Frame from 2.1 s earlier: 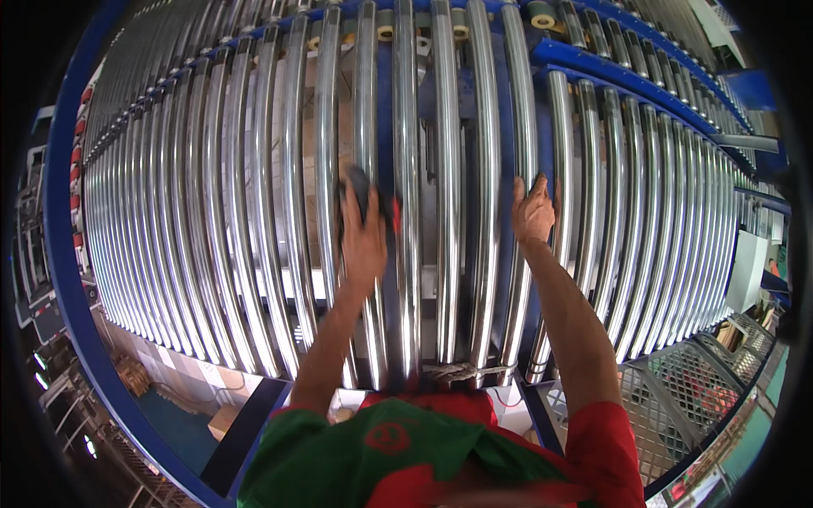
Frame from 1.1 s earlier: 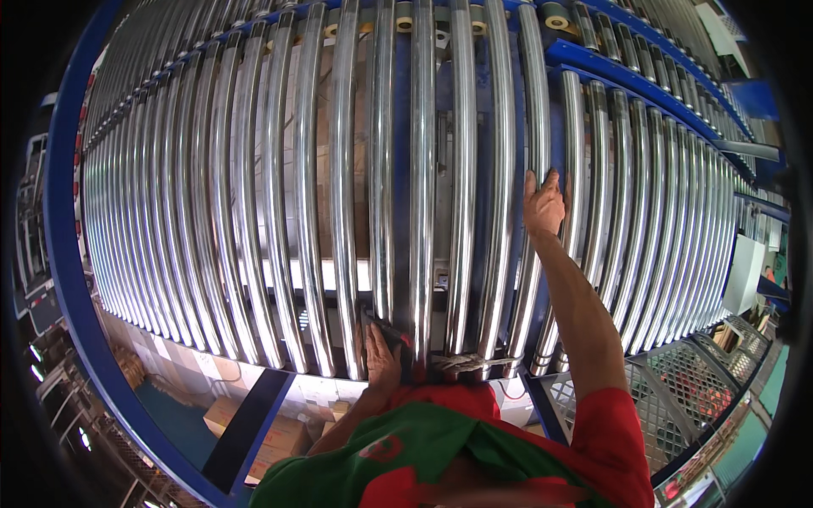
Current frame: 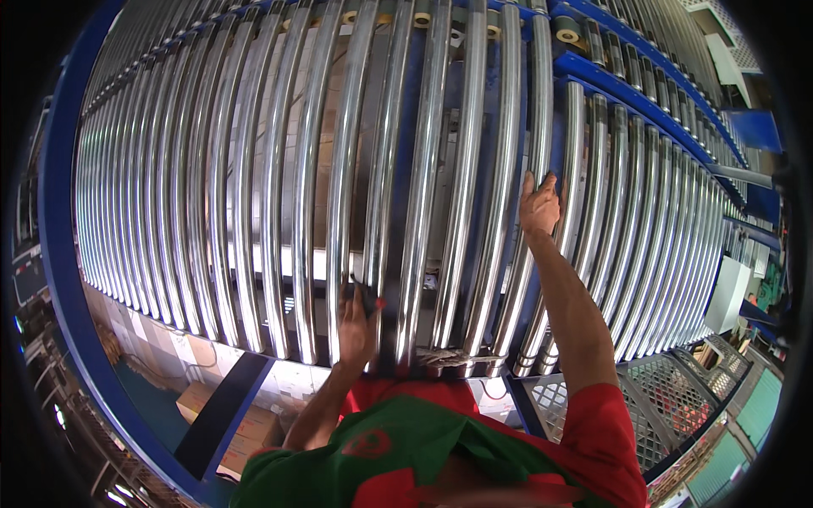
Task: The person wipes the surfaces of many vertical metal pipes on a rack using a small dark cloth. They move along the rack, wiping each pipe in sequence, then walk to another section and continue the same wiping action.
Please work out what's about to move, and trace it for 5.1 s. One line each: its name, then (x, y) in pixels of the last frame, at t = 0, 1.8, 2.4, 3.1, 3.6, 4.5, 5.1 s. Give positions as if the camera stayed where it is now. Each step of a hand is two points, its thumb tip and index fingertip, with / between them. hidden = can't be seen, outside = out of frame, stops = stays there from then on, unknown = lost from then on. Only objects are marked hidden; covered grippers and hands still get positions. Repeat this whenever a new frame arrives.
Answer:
small dark cloth with red edge: (363, 298) outside (311, 289) outside (294, 285) (326, 56) (285, 353)
left hand: (374, 308)/(354, 285) outside (323, 303)/(300, 281) (349, 0)/outside (308, 288)/(295, 276) (342, 60)/(318, 67) (296, 357)/(268, 344)
right hand: (529, 173)/(551, 176) (527, 183)/(550, 183) (529, 176)/(551, 178) (535, 184)/(557, 183) (530, 174)/(553, 177) (537, 181)/(558, 183) (516, 155)/(550, 145)

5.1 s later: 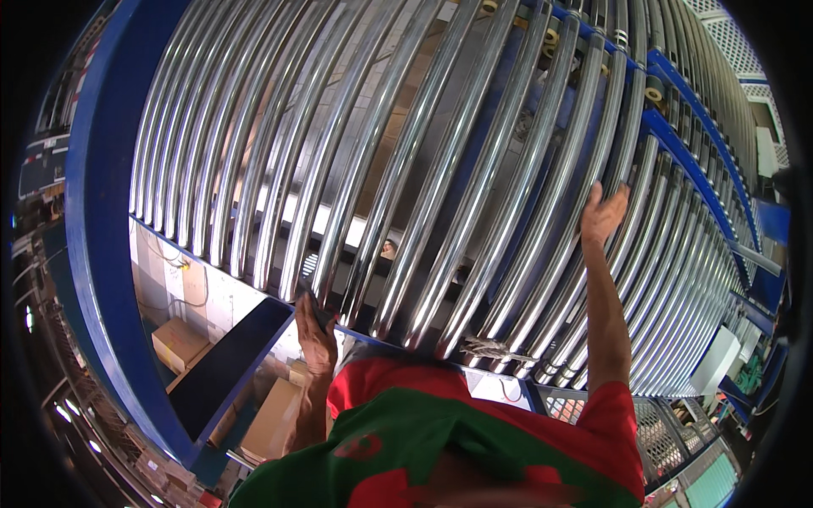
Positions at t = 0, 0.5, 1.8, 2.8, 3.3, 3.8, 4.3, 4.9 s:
small dark cloth with red edge: (319, 309) (411, 37) outside (337, 216) (406, 36) (344, 103) outside (298, 214)
left hand: (329, 316)/(304, 294) (430, 50)/(402, 32) outside (354, 222)/(325, 202) (417, 47)/(400, 31) (351, 111)/(334, 84) outside (304, 209)/(292, 197)
right hand: (596, 180)/(623, 181) (533, 120)/(569, 113) (529, 123)/(566, 115) unknown

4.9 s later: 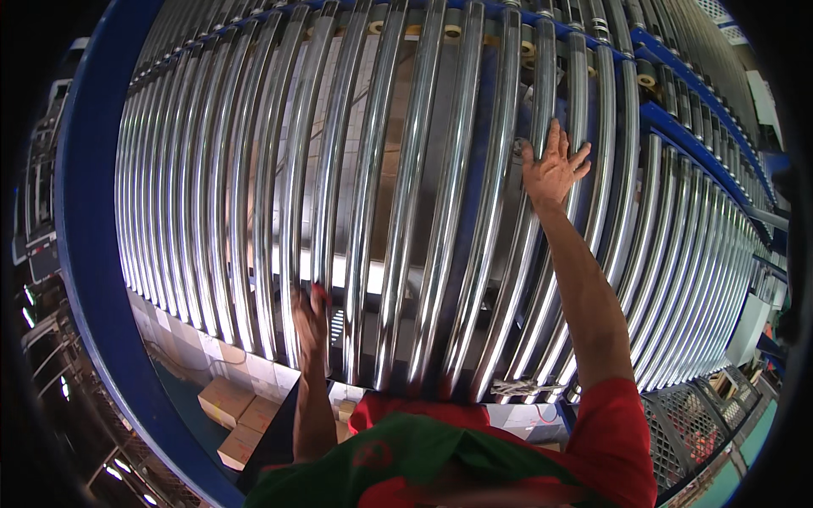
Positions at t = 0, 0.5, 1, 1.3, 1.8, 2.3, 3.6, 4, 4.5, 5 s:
small dark cloth with red edge: (314, 295) (306, 85) (318, 55) (291, 292) (305, 95) (325, 23) (291, 33) (261, 293) (270, 107) (262, 177)
left hand: (318, 289)/(304, 278) (323, 93)/(296, 74) (334, 61)/(305, 45) (301, 288)/(280, 283) (321, 97)/(291, 83) (333, 43)/(326, 20) (304, 39)/(287, 25) (274, 286)/(249, 283) (284, 99)/(261, 90) (274, 176)/(254, 164)

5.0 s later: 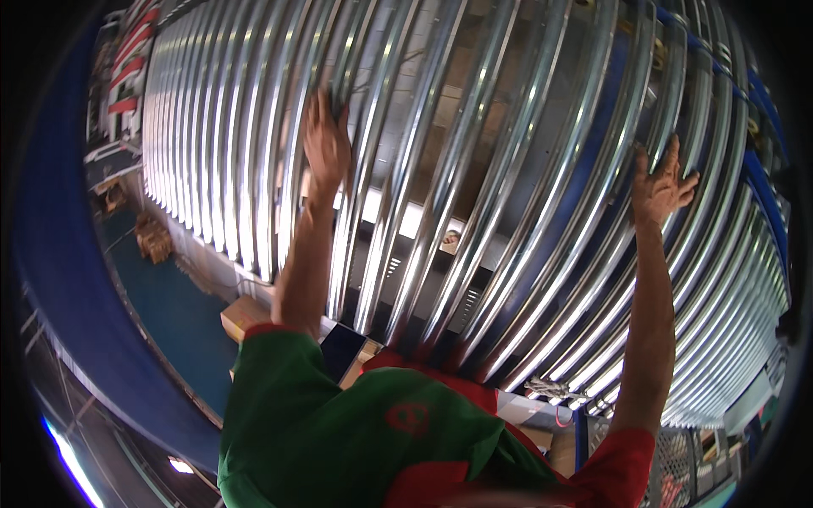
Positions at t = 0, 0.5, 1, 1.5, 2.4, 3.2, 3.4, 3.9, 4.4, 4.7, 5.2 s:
small dark cloth with red edge: (330, 108) (287, 211) outside (325, 24) (300, 6) (278, 72) (262, 174) (398, 200) (416, 371) (364, 388) (273, 376)
left hand: (345, 109)/(322, 92) (285, 213)/(267, 204) outside (335, 25)/(313, 4) (311, 2)/outside (290, 65)/(268, 55) (268, 168)/(255, 167) (400, 197)/(392, 197) (411, 370)/(406, 364) (361, 395)/(358, 388) (273, 378)/(275, 375)
right hand: (639, 148)/(674, 136) (638, 146)/(673, 134) (640, 157)/(676, 146) (637, 151)/(675, 143) (644, 160)/(678, 146) (637, 150)/(674, 140) (633, 142)/(670, 130) (614, 151)/(654, 135) (422, 380)/(422, 357) (370, 395)/(376, 384) (287, 380)/(279, 378)

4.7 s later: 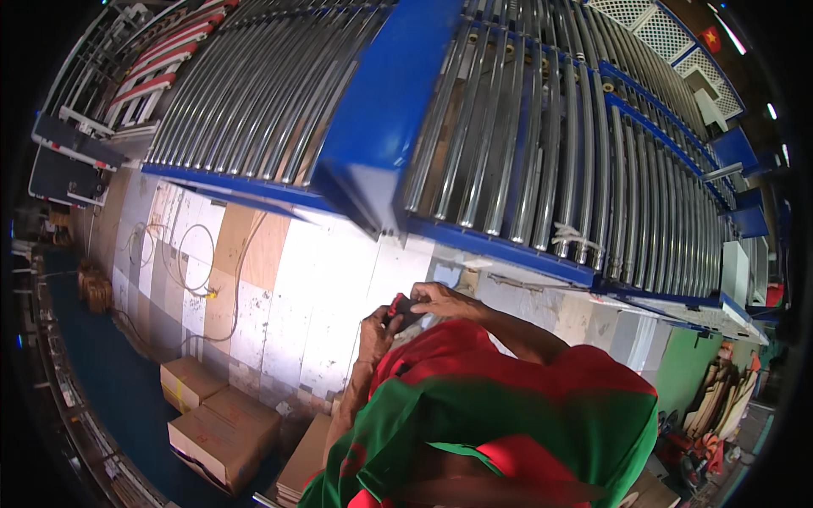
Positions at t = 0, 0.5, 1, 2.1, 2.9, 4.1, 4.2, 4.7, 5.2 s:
small dark cloth with red edge: (404, 309) (278, 315) (247, 226) (330, 104) (378, 19) (352, 54) (355, 50) (346, 60) (304, 162)
left hand: (402, 317)/(396, 313) (277, 317)/(278, 318) (248, 241)/(242, 220) (230, 124)/(225, 109) (237, 90)/(232, 73) (241, 92)/(234, 80) stops
right hand: (414, 311)/(417, 303) (296, 321)/(290, 308) (253, 224)/(256, 221) (316, 110)/(319, 94) (374, 15)/(382, 4) (340, 61)/(363, 50) (345, 53)/(367, 42) (343, 60)/(357, 48) (310, 161)/(325, 151)

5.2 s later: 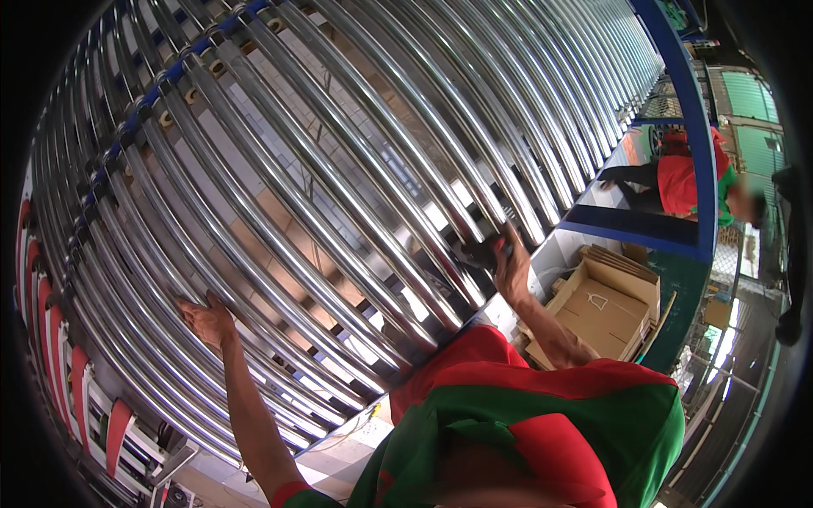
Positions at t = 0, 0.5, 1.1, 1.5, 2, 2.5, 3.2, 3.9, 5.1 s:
small dark cloth with red edge: (489, 251) (349, 66) (314, 31) (450, 185) (268, 89) (236, 52) (235, 50) (388, 235) (227, 98)
left hand: (205, 292)/(174, 297) (211, 306)/(181, 309) (212, 307)/(181, 310) (210, 296)/(178, 301) (215, 299)/(181, 304) (218, 303)/(184, 307) (218, 300)/(182, 305) (209, 297)/(176, 301) (217, 304)/(181, 312)
right hand: (493, 244)/(499, 220) (331, 72)/(333, 40) (300, 45)/(314, 12) (444, 173)/(447, 164) (253, 98)/(265, 66) (230, 63)/(234, 34) (226, 57)/(235, 30) (368, 246)/(385, 215) (214, 115)/(216, 84)

